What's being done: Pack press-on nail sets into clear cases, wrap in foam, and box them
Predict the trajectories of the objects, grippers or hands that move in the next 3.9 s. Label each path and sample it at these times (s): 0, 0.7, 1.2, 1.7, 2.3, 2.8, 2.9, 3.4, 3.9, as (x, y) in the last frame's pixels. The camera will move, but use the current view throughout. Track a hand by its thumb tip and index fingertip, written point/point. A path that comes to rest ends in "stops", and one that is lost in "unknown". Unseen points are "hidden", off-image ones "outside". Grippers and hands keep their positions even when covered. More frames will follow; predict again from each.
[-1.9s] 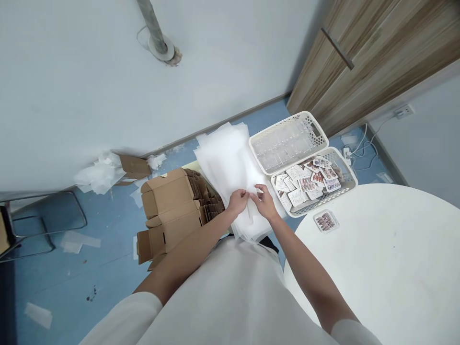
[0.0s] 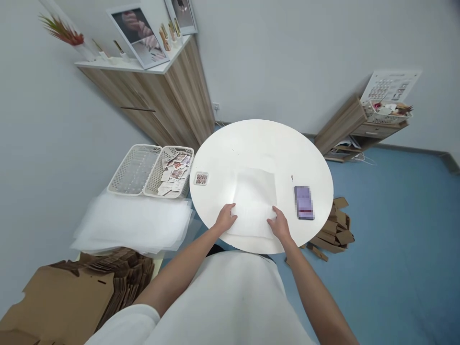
clear case of press-on nails: (201, 178) (201, 178) (201, 178) (201, 178) (202, 182) (229, 192) (238, 198) (254, 218) (252, 218)
left hand: (235, 216)/(236, 205) (239, 218)/(240, 208) (239, 223)/(242, 212) (215, 205)/(212, 195) (200, 194)/(196, 181) (221, 205)/(223, 193) (230, 211)/(233, 199) (247, 231)/(249, 220) (244, 233)/(250, 225)
right hand: (271, 220)/(273, 207) (267, 222)/(264, 213) (267, 220)/(263, 213) (245, 209)/(244, 200) (200, 192)/(205, 181) (233, 206)/(233, 194) (243, 213)/(243, 201) (262, 235)/(259, 222) (258, 232)/(253, 223)

